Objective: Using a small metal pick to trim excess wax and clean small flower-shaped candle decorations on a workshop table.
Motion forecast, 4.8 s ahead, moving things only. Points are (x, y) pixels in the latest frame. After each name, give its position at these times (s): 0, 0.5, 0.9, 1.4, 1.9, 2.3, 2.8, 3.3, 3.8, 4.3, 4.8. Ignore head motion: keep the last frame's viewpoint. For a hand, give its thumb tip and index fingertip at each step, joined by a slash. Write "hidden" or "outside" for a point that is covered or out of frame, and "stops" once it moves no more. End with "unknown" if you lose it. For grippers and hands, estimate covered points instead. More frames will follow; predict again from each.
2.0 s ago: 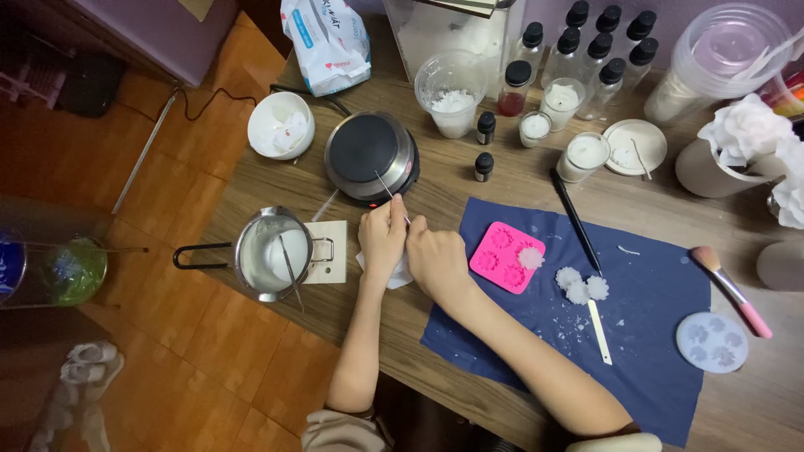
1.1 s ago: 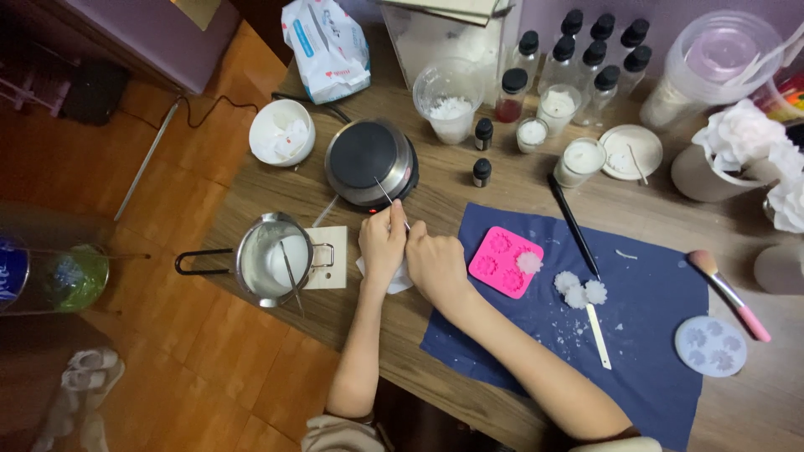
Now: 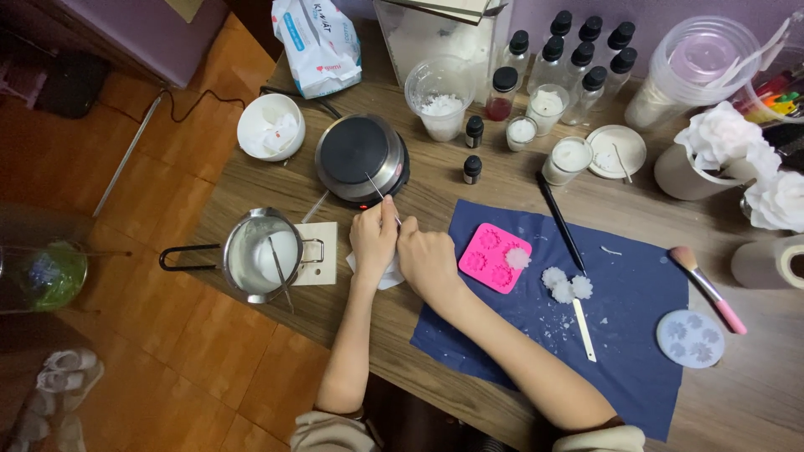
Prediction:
thin metal pick: (397, 218) (397, 219) (397, 221) (397, 221) (398, 197) (391, 202) stops
right hand: (411, 244)/(413, 241) (411, 243)/(412, 240) (412, 243)/(412, 241) (412, 243)/(412, 241) (417, 232)/(415, 212) (417, 235)/(415, 225) (419, 242)/(411, 215) (413, 233)/(420, 225) (415, 231)/(424, 237) (414, 230)/(421, 232) (415, 227)/(418, 229)

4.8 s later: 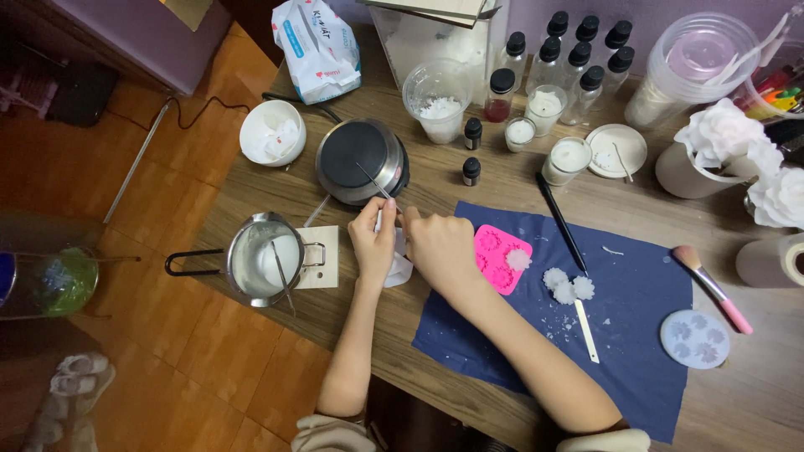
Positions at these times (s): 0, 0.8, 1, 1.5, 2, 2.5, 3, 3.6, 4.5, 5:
right hand: (415, 229)/(418, 231) (414, 233)/(413, 230) (415, 239)/(414, 231) (422, 243)/(416, 226) (420, 244)/(414, 228) (420, 246)/(418, 237) (420, 244)/(423, 246) (419, 241)/(417, 235) (422, 241)/(423, 246) (418, 216)/(424, 217)

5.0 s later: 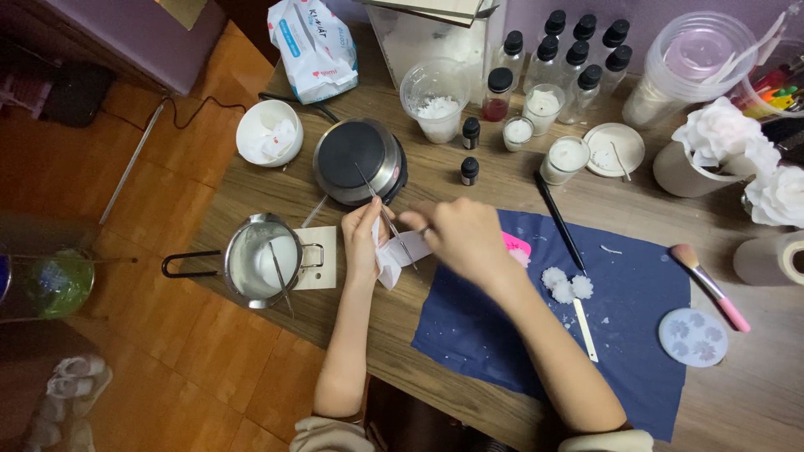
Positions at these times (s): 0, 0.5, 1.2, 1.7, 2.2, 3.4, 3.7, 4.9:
right hand: (415, 217)/(422, 217) (400, 229)/(406, 229) (402, 233)/(406, 232) (401, 229)/(417, 240) (405, 237)/(412, 232) (395, 226)/(405, 228) (399, 230)/(411, 236) (401, 228)/(415, 238)

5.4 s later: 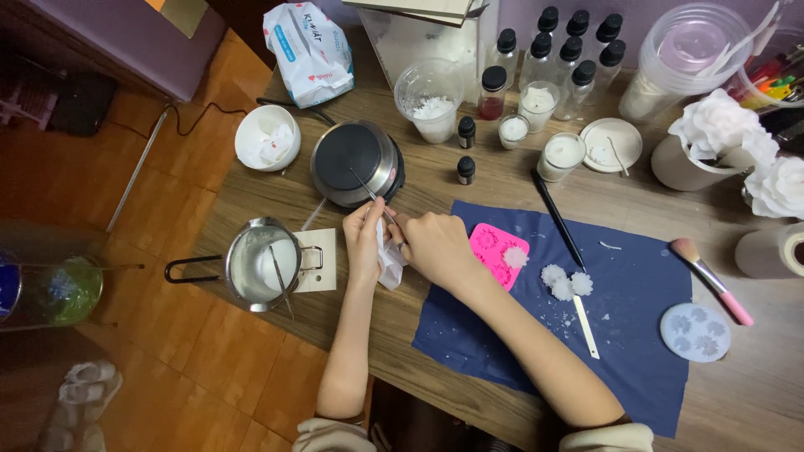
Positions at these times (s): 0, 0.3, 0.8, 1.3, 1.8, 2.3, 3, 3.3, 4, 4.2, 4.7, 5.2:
white wipe: (389, 259) (390, 259) (389, 259) (386, 255) (377, 256) (377, 257) (380, 257) (378, 258) (391, 285) (408, 274) stops
left hand: (382, 199)/(395, 215) (383, 199)/(396, 215) (382, 199)/(395, 215) (371, 200)/(375, 209) (360, 207)/(352, 168) (362, 207)/(353, 167) (364, 208)/(343, 169) (355, 209)/(339, 174) (381, 253)/(387, 229) (384, 285)/(391, 288) (513, 273)/(550, 263) (455, 289)/(451, 280)
right hand: (399, 230)/(411, 236) (397, 232)/(411, 238) (397, 231)/(409, 235) (397, 229)/(409, 236) (396, 229)/(409, 238) (396, 230)/(410, 239) (397, 231)/(411, 240) (396, 233)/(410, 241) (398, 247)/(409, 246) (394, 235)/(403, 243) (391, 232)/(401, 235) (402, 237)/(410, 240)

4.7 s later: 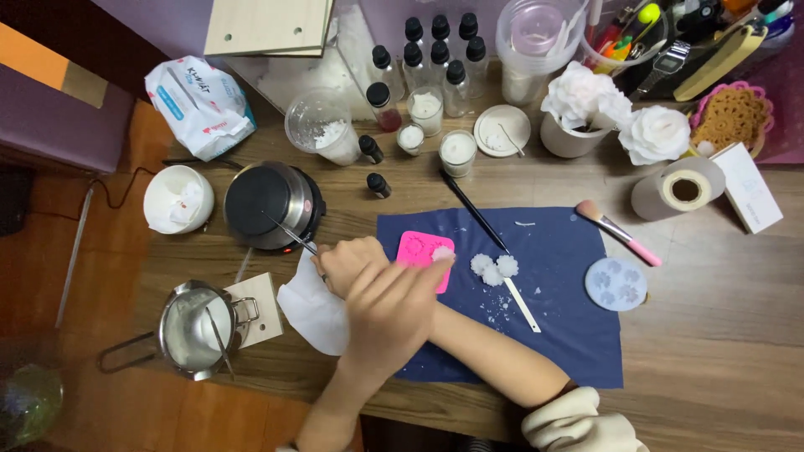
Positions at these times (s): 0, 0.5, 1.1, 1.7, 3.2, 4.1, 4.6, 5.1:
thin metal pick: (313, 251) (311, 250) (314, 249) (317, 248) (547, 276) (531, 308) (532, 308) (536, 313)
white wax flower: (442, 255) (442, 255) (444, 259) hidden (452, 261) (445, 274) (442, 280) (443, 281)
left hand: (413, 280)/(449, 260) (393, 301)/(388, 293) (456, 269)/(440, 249) (401, 326)/(391, 301) (469, 264)/(449, 250) (459, 280)/(440, 259) stops
right hand: (320, 261)/(332, 262) (329, 264)/(338, 265) (330, 261)/(332, 257) (332, 265)/(338, 258) (577, 278)/(532, 265) (503, 299)/(492, 292) (509, 294)/(491, 294) (510, 300)/(491, 293)

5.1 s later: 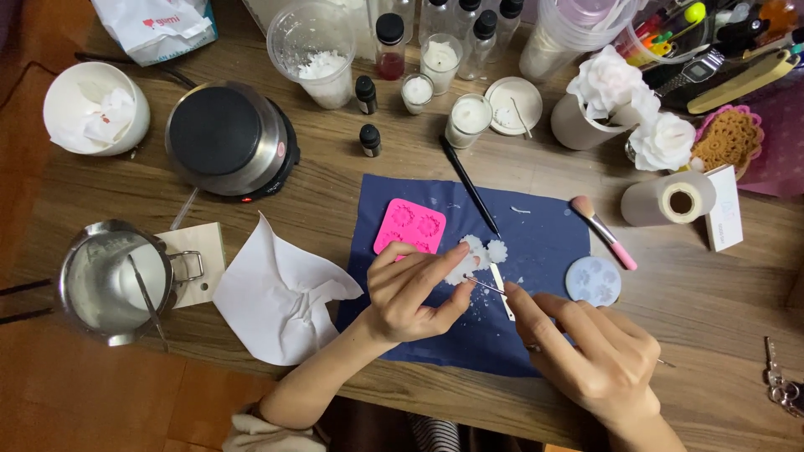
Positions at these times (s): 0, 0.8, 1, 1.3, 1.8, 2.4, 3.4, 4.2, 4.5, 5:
thin metal pick: (563, 318) (563, 317) (564, 317) (565, 318) (565, 318) (559, 319) (563, 329) (615, 310) (577, 307) (546, 306)
white wax flower: (457, 267) (460, 270) (460, 269) (462, 269) (465, 270) hidden hidden (453, 248) (461, 256) (483, 271)
left hand: (469, 271)/(461, 248) (471, 274)/(465, 251) (472, 274)/(463, 251) (473, 273)/(465, 253) (473, 266)/(470, 245) (474, 258)/(472, 240) (480, 258)/(477, 243) (461, 255)/(455, 230) (470, 272)/(463, 233) (479, 277)/(493, 251)
right hand: (534, 300)/(512, 289) (535, 300)/(513, 289) (534, 300)/(512, 288) (537, 299)/(513, 288) (533, 290)/(514, 283) (528, 289)/(511, 278) (524, 294)/(513, 282) (580, 291)/(579, 289) (530, 277)/(519, 271) (495, 285)/(492, 280)

